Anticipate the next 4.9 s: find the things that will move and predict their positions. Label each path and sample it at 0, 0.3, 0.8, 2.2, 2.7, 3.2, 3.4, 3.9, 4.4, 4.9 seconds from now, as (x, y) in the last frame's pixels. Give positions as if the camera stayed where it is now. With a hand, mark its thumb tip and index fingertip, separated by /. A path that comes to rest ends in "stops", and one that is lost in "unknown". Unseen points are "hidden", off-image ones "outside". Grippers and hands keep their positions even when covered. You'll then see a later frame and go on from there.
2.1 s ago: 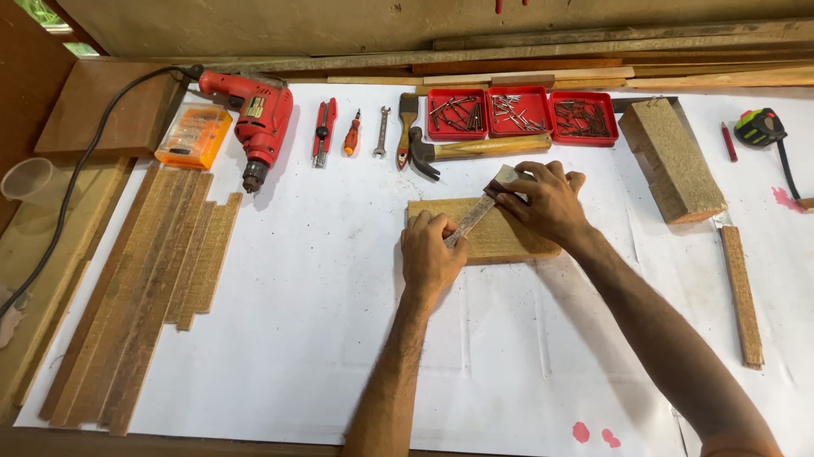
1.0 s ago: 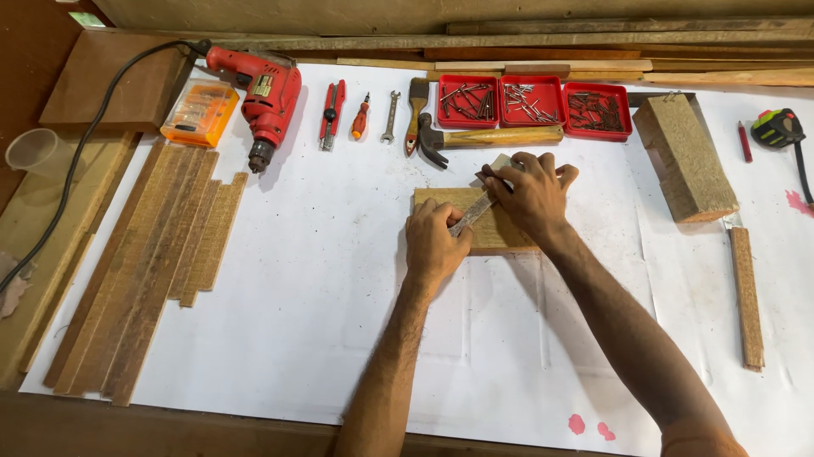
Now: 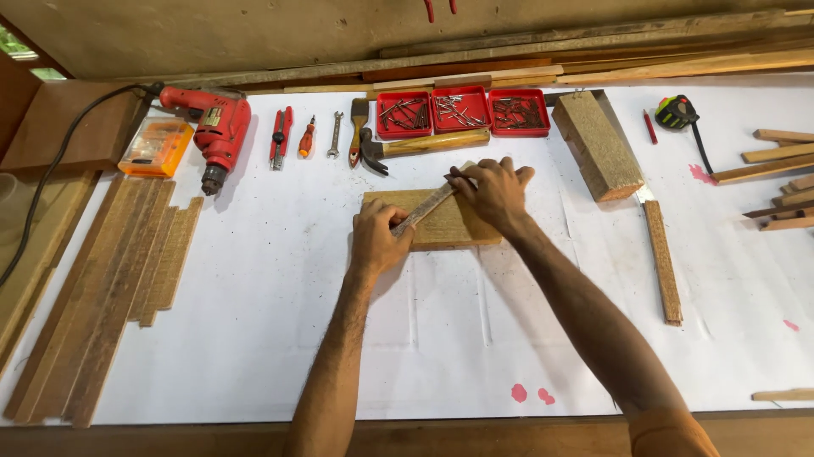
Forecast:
thin wooden strip: (426, 207) (445, 225) (441, 216) (450, 223) (441, 221) (444, 223) stops
small sandpaper block: (464, 175) (493, 193) (479, 215) (432, 196) (453, 214) (448, 209) (469, 222) (421, 194) (473, 224) (522, 211)
left hand: (413, 228)/(407, 222) (429, 230)/(434, 217) (425, 202)/(420, 200) (406, 199)/(415, 185) (405, 195)/(417, 186) (404, 196)/(415, 190) (405, 194)/(416, 188) (402, 197)/(411, 180) (409, 196)/(415, 188) (493, 237)/(453, 211)
right hand: (452, 185)/(461, 179) (487, 200)/(487, 188) (467, 229)/(466, 216) (436, 220)/(432, 204) (461, 238)/(453, 226) (451, 225)/(444, 215) (480, 246)/(470, 234) (428, 214)/(420, 202) (479, 252)/(470, 237) (530, 225)/(530, 215)

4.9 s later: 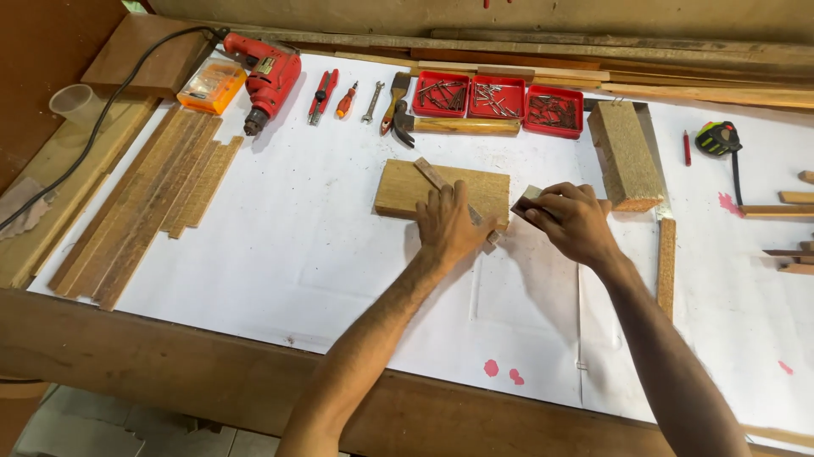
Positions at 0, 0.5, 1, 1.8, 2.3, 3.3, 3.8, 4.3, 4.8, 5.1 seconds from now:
small sandpaper block: (528, 203) (511, 195) (487, 195) (477, 154) (468, 162) (475, 149) (462, 180) (476, 146) (457, 183) (467, 155)
left hand: (494, 222)/(462, 190) (433, 207)/(440, 189) (431, 208)/(425, 196) (438, 211)/(434, 206) stops
right hand: (532, 217)/(535, 209) (510, 208)/(513, 198) (475, 202)/(474, 195) (468, 162)/(474, 158) (455, 171)/(465, 169) (463, 155)/(472, 155) (458, 189)/(467, 187) (470, 147)/(477, 148) (450, 192)/(458, 191) (458, 160)/(468, 160)

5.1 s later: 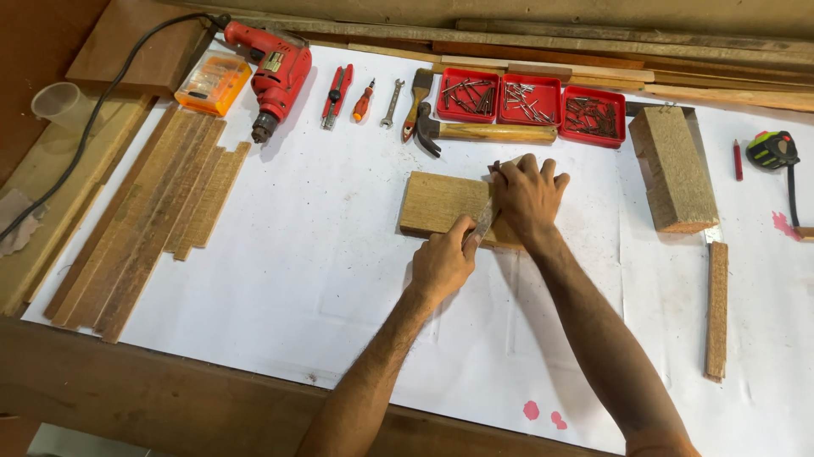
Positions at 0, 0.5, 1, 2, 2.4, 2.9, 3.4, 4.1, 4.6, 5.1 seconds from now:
small sandpaper block: (502, 170) (531, 165) (512, 163) (506, 163) (500, 175) (502, 164) (499, 171) (500, 160) (499, 205) (523, 156)
left hand: (479, 239)/(472, 232) (482, 240)/(472, 229) (469, 245)/(470, 225) (481, 240)/(473, 226) (481, 240)/(473, 228) (479, 244)/(471, 227) (482, 244)/(470, 226) (483, 246)/(471, 228) (481, 257)/(466, 223) (465, 255)/(467, 224)
right hand: (492, 175)/(502, 174) (526, 166)/(536, 161) (502, 170)/(510, 169) (494, 172)/(503, 171) (490, 186)/(497, 184) (489, 173)/(499, 172) (488, 184)/(495, 179) (489, 165)/(497, 162) (489, 222)/(496, 213) (513, 163)/(520, 163)

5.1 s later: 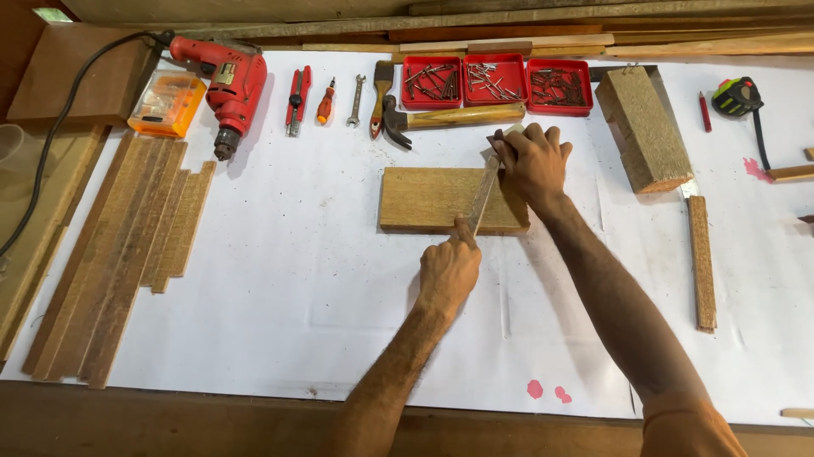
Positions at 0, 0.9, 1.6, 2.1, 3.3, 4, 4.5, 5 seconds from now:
thin wooden strip: (481, 201) (480, 202) (480, 206) (489, 201) (503, 205) (466, 212) (469, 212) (463, 221)
small sandpaper block: (505, 140) (496, 154) (494, 162) (534, 130) (573, 198) (488, 206) (485, 154) (472, 185)
left hand: (460, 247)/(458, 216) (462, 248)/(460, 217) (464, 247)/(459, 219) (478, 250)/(461, 215) (568, 247)/(549, 225) (459, 256)/(443, 239) (449, 254)/(447, 243) (448, 259)/(447, 244)
right hand: (496, 148)/(503, 147) (483, 165)/(494, 162) (484, 174)/(493, 173) (533, 129)/(536, 128) (571, 187)/(569, 187) (483, 210)/(484, 195) (474, 167)/(486, 161) (464, 201)/(471, 190)

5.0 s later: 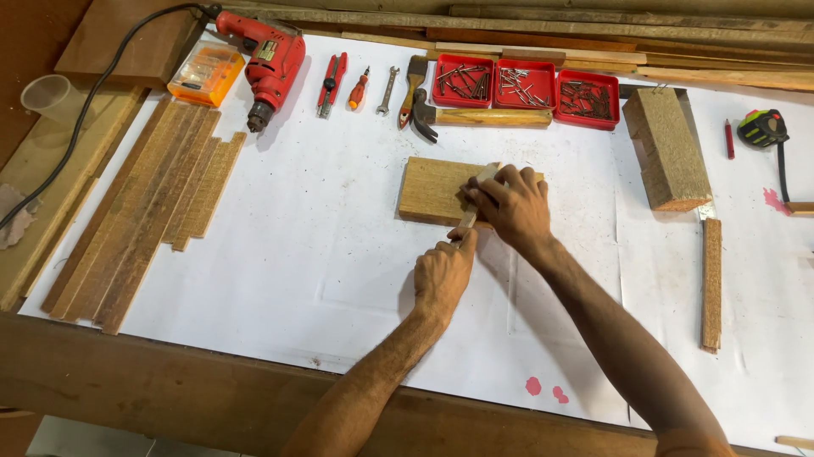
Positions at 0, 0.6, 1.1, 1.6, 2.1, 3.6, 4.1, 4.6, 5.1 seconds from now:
thin wooden strip: (469, 215) (472, 211) (477, 201) (460, 207) (467, 198) (456, 204) (461, 197) (455, 207) (461, 197)
small sandpaper block: (482, 180) (490, 172) (497, 145) (481, 180) (485, 149) (472, 191) (488, 151) (470, 184) (502, 147)
left hand: (450, 249)/(451, 234) (448, 250)/(450, 236) (449, 245)/(448, 234) (448, 230)/(438, 219) (449, 237)/(441, 230) (452, 232)/(437, 233) stops
right hand: (472, 195)/(480, 185) (481, 186)/(488, 180) (490, 147)/(500, 146) (476, 189)/(482, 179) (470, 160)/(483, 157) (465, 208)/(470, 198) (481, 157)/(487, 156) (462, 199)/(468, 192) (495, 149)/(503, 148)

